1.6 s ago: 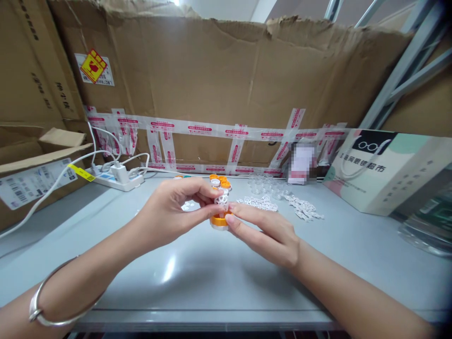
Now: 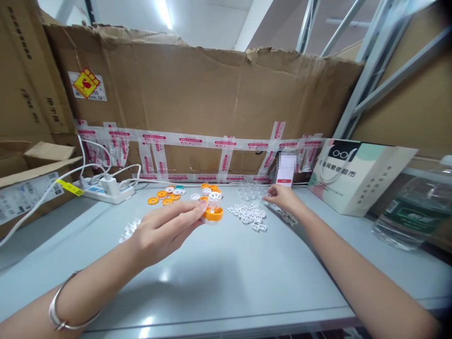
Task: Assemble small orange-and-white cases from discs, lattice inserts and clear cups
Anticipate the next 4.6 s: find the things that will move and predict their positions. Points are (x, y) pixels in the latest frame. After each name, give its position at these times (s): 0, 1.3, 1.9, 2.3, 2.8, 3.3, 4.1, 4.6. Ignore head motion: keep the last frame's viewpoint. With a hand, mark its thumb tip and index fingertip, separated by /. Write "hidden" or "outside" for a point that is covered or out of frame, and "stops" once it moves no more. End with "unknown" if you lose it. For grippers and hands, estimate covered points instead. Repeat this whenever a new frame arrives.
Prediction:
orange-and-white cap with lattice insert: (213, 211) (215, 216) (209, 203) (202, 204) (203, 209) (200, 211) (200, 209) (201, 206)
clear plastic cup: (266, 196) (220, 202) (216, 190) (209, 191) (210, 196) (210, 199) (211, 202) (213, 201)
left hand: (196, 218)/(208, 214) (201, 220)/(213, 209) (203, 213)/(205, 199) (202, 215)/(195, 202) (203, 222)/(200, 199) (201, 222)/(197, 206) (202, 223)/(198, 204) (203, 217)/(199, 202)
right hand: (265, 198)/(270, 195) (228, 204)/(220, 190) (217, 198)/(216, 179) (217, 190)/(214, 183) (218, 194)/(218, 190) (217, 202)/(208, 185) (214, 204)/(210, 194) (222, 207)/(213, 194)

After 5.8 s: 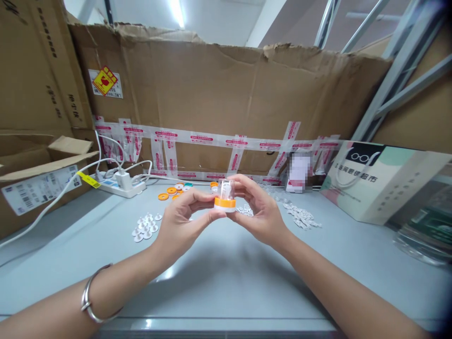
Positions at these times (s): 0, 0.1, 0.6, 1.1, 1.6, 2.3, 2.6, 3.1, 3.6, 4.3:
orange-and-white cap with lattice insert: (225, 203) (225, 203) (218, 196) (220, 198) (221, 202) stops
clear plastic cup: (226, 189) (226, 189) (215, 183) (217, 185) (219, 187) stops
left hand: (223, 212)/(214, 201) (223, 209)/(217, 197) (219, 197)/(205, 183) (221, 199)/(208, 182) (223, 202)/(213, 184) (223, 207)/(224, 201) (226, 206)/(223, 202) (226, 204)/(232, 203) stops
right hand: (227, 211)/(228, 180) (226, 212)/(227, 181) (218, 206)/(216, 203) (226, 201)/(214, 203) (227, 203)/(212, 206) (226, 207)/(217, 203) (227, 210)/(227, 204) (235, 200)/(220, 204) (229, 204)/(212, 206) (227, 204)/(208, 207)

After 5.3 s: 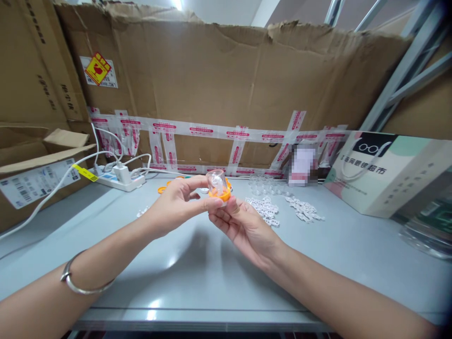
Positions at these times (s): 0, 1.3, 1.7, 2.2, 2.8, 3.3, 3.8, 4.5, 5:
left hand: (222, 201)/(226, 193) (232, 198)/(232, 200) (233, 197)/(230, 202) (227, 198)/(230, 192) (219, 193)/(225, 190) (227, 195)/(230, 200) (227, 194)/(232, 194) (214, 191)/(222, 182) (217, 193)/(225, 181)
right hand: (232, 194)/(216, 198) (243, 187)/(218, 204) (233, 189)/(220, 200) (233, 185)/(218, 209) (233, 186)/(203, 201) (238, 192)/(215, 199) (236, 191)/(215, 196) (225, 190)/(215, 185) (226, 193)/(230, 192)

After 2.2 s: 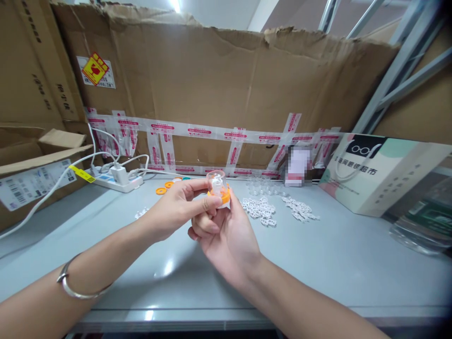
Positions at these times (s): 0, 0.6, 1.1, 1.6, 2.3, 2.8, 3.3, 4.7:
orange-and-white cap with lattice insert: (220, 196) (216, 192) (222, 196) (221, 196) (214, 187) (216, 190) (217, 190) hidden
clear plastic cup: (215, 182) (211, 178) (218, 181) (217, 181) (208, 175) (210, 175) (213, 176) hidden
left hand: (224, 199)/(227, 193) (217, 194)/(223, 190) (225, 195)/(227, 201) (224, 195)/(230, 194) (212, 192)/(220, 183) (215, 194)/(222, 182) (218, 193)/(223, 185) (232, 224)/(230, 206)
right hand: (230, 186)/(216, 209) (230, 187)/(201, 201) (235, 193)/(214, 200) (234, 192)/(213, 197) (222, 191)/(213, 186) (223, 194)/(227, 192) (217, 199)/(229, 196) unknown

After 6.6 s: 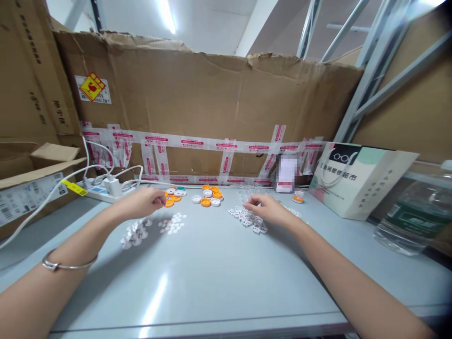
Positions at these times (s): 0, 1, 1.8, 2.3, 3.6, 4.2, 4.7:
orange disc: (169, 203) (169, 203) (169, 203) (169, 203) (217, 228) (214, 233) (213, 233)
left hand: (161, 204)/(164, 207) (210, 222)/(212, 225) (218, 230)/(219, 228) (205, 212)/(205, 212) (219, 233)/(219, 226) (214, 239)/(216, 230) (140, 204)/(141, 206)
right hand: (246, 204)/(248, 210) (237, 210)/(237, 214) (229, 223)/(226, 224) (230, 221)/(226, 223) (243, 203)/(243, 206) (241, 206)/(240, 209) (238, 208)/(237, 212)

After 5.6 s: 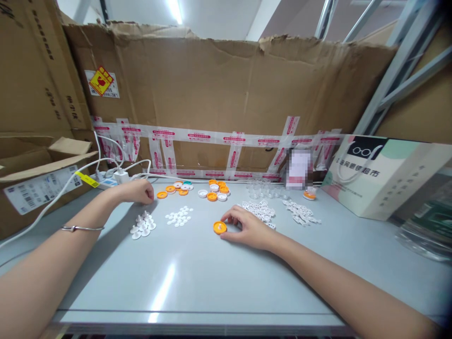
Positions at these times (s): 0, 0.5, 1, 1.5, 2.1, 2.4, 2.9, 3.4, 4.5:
tiny white plastic piece: hidden (210, 200) (213, 208) (217, 217) (219, 221) (218, 221) hidden hidden (219, 225)
left hand: (150, 201)/(150, 203) (205, 203)/(207, 202) (218, 217)/(221, 219) (213, 218)/(217, 218) (213, 222)/(218, 225) (216, 224)/(220, 222) (215, 224)/(221, 225) (214, 224)/(220, 226) (212, 234)/(220, 234)
right hand: (223, 236)/(222, 225) (220, 227)/(220, 220) (221, 227)/(219, 219) (220, 228)/(219, 220) (225, 222)/(221, 219) (224, 222)/(220, 222) (223, 224)/(218, 224) (223, 227)/(215, 226) (222, 229)/(222, 232)

